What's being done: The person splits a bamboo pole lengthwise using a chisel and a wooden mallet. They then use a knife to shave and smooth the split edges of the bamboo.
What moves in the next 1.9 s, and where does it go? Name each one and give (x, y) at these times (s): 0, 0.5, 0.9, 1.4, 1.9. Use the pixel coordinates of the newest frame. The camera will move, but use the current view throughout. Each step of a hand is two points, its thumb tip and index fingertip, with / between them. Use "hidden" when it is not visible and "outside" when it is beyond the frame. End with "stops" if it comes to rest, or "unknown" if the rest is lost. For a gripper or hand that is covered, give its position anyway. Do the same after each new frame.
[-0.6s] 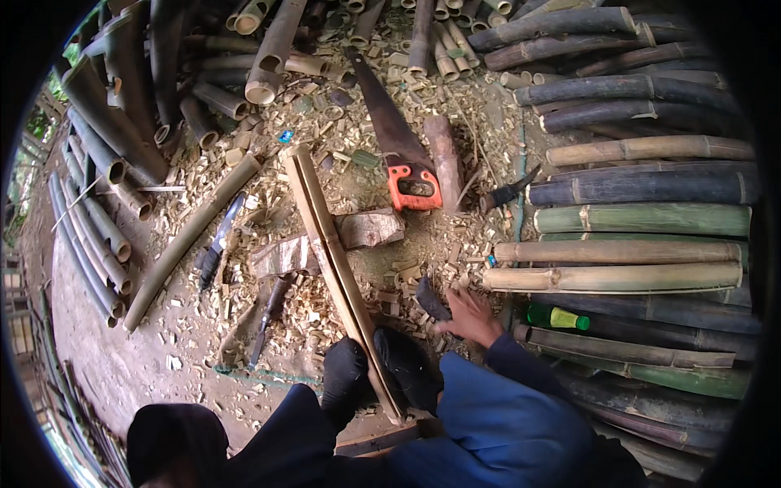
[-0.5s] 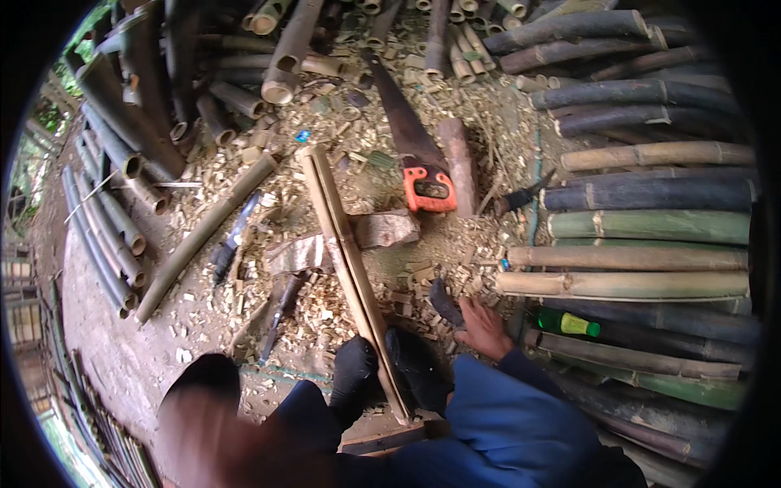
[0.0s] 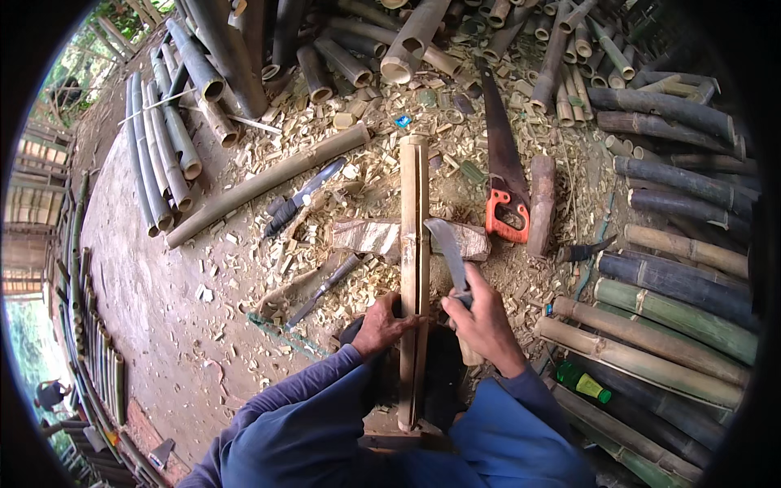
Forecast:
knife with a broad blade and wooden handle: (459, 283) (446, 320) (450, 300) (436, 306) (466, 269)
left hand: (419, 320)/(407, 303) (424, 327)/(405, 311) (429, 334)/(404, 317) (419, 327)/(409, 306) (425, 325)/(414, 303)
right hand: (449, 300)/(457, 273) (435, 323)/(441, 311) (438, 291)/(440, 288) (425, 304)/(431, 287) (438, 268)/(437, 268)

